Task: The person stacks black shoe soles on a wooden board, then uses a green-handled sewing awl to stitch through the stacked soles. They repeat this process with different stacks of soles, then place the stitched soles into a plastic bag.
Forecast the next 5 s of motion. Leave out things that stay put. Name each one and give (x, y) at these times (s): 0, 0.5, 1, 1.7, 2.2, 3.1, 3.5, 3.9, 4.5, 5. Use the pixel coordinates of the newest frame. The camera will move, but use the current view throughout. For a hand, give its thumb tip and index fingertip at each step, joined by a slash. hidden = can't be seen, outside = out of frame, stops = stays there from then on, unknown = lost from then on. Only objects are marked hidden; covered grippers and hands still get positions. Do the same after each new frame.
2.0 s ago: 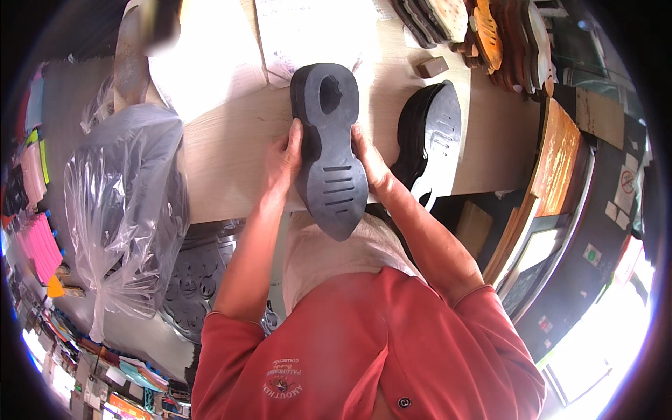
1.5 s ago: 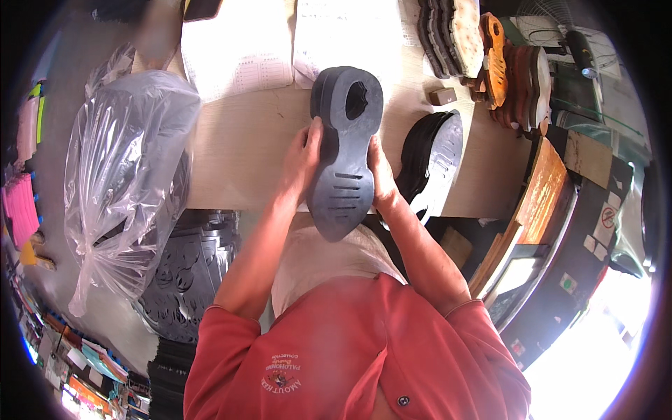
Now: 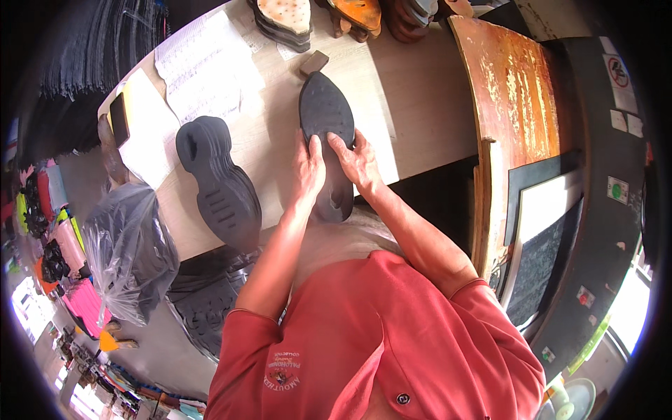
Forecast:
stack of black slotted shoe soles: (328, 145) (330, 144) (332, 154) (515, 190) (531, 138) (527, 131) (571, 181) (546, 181) (535, 173) (526, 166)
left hand: (314, 135)/(301, 127) (310, 139)/(307, 128) (295, 150)/(303, 138) (515, 203)/(494, 121) (533, 175)/(577, 147) (526, 154)/(544, 120) (580, 152)/(566, 160) (553, 161)/(542, 129) (521, 174)/(540, 144) (517, 161)/(541, 142)
right hand: (330, 135)/(340, 129) (329, 141)/(348, 127) (334, 167)/(351, 147) (519, 218)/(519, 170) (575, 184)/(568, 157) (559, 170)/(549, 151) (550, 193)/(549, 166) (531, 183)/(558, 199) (518, 194)/(539, 194) (497, 199)/(483, 194)

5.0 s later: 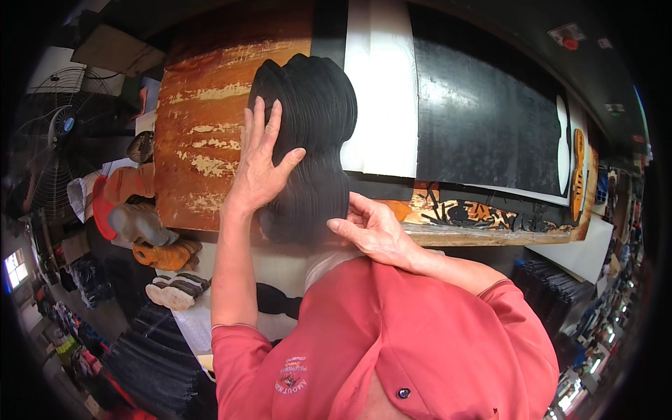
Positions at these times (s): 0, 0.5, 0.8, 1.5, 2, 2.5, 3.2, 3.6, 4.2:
stack of black slotted shoe soles: (304, 149) (300, 146) (295, 147) (288, 144) (283, 146) (283, 147) (289, 143) (282, 147) (279, 146)
green-handled air blow gun with hose: hidden hidden hidden hidden hidden outside (444, 122) (405, 157) (417, 125)
left hand: (301, 153)/(278, 102) (320, 147)/(298, 94) (313, 152)/(293, 99) (318, 143)/(301, 93) (309, 140)/(291, 97) (306, 132)/(287, 92) (239, 137)/(211, 117) (228, 141)/(207, 121) (237, 143)/(206, 120)
right hand: (330, 223)/(335, 210) (339, 216)/(337, 209) (343, 219)/(344, 207) (341, 219)/(341, 207) (474, 110)/(477, 88) unknown

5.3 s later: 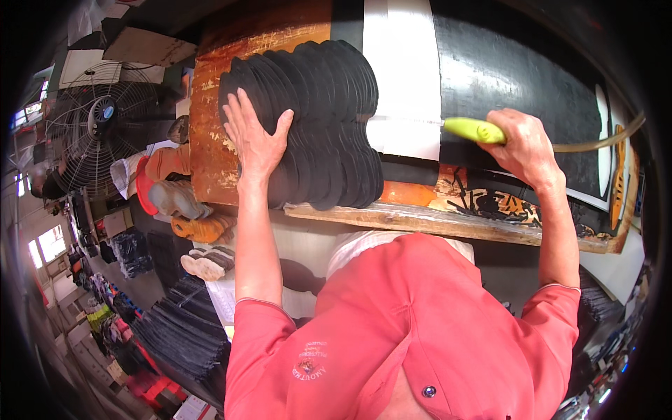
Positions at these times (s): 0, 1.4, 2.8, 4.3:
stack of black slotted shoe soles: (309, 124) hidden (296, 117) (297, 117)
green-handled air blow gun with hose: (475, 130) (489, 133) (370, 102) (463, 130)
right hand: (484, 137)/(496, 129) (494, 142)/(509, 137) (390, 118)/(401, 110) (470, 133)/(481, 124)

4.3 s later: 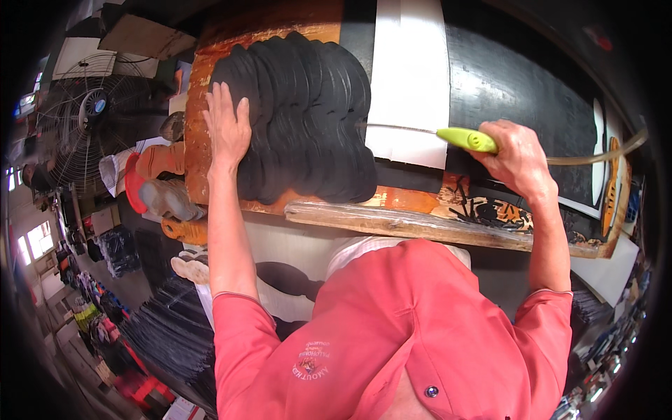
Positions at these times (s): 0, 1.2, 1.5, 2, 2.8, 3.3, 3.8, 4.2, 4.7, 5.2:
green-handled air blow gun with hose: (468, 140) (493, 146) (431, 167) (370, 114) (363, 69) (473, 127) (455, 183) (360, 170) (346, 67) (351, 59)
left hand: (243, 101)/(222, 82) (246, 100)/(225, 81) (238, 99)/(229, 79) (221, 97)/(218, 78) (222, 96)/(213, 79) unknown
right hand: (475, 143)/(485, 134) (490, 163)/(507, 161) (451, 167)/(455, 153) (392, 124)/(399, 115) (370, 86)/(386, 80) (476, 137)/(494, 138) (465, 191)/(474, 185) (378, 179)/(385, 166) (352, 82)/(372, 75) (367, 73)/(381, 64)

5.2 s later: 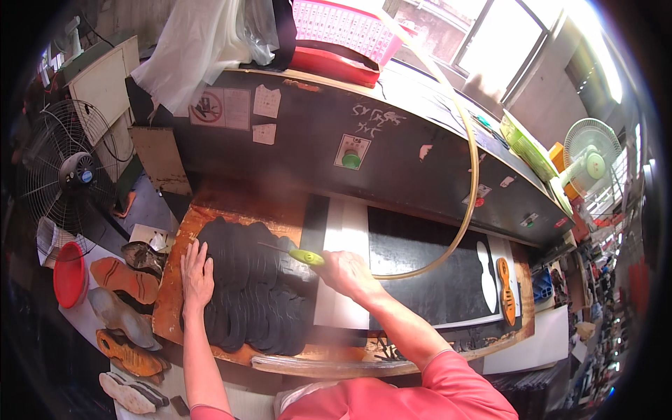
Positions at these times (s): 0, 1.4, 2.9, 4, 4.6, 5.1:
stack of black slotted shoe soles: (252, 286) (250, 286) (249, 288) (213, 283) (241, 282) (245, 268)
green-handled air blow gun with hose: (308, 256) (459, 124) hidden hidden hidden hidden
left hand: (208, 261)/(203, 244) (208, 259)/(203, 243) (209, 257)/(204, 242) (185, 251)/(187, 239) (211, 277)/(223, 265) (239, 304)/(221, 261)
right hand: (317, 267)/(327, 261) (450, 131)/(463, 130) (292, 286)/(309, 257) (208, 291)/(223, 243) (253, 286)/(246, 271) (305, 246)/(300, 220)

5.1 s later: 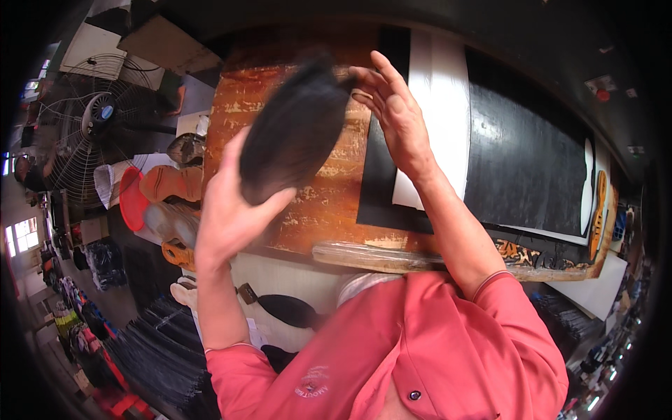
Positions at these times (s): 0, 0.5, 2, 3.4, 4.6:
stack of black slotted shoe soles: (292, 136) (296, 165) (212, 137) (297, 150) (293, 154)
left hand: (287, 189)/(257, 134) (310, 185)/(287, 129) (207, 196)/(197, 148) (276, 194)/(239, 147) (291, 193)/(254, 137)
right hand: (378, 96)/(368, 60) (366, 100)/(360, 82) (291, 215)/(281, 97) (346, 167)/(332, 90) (286, 186)/(255, 110)

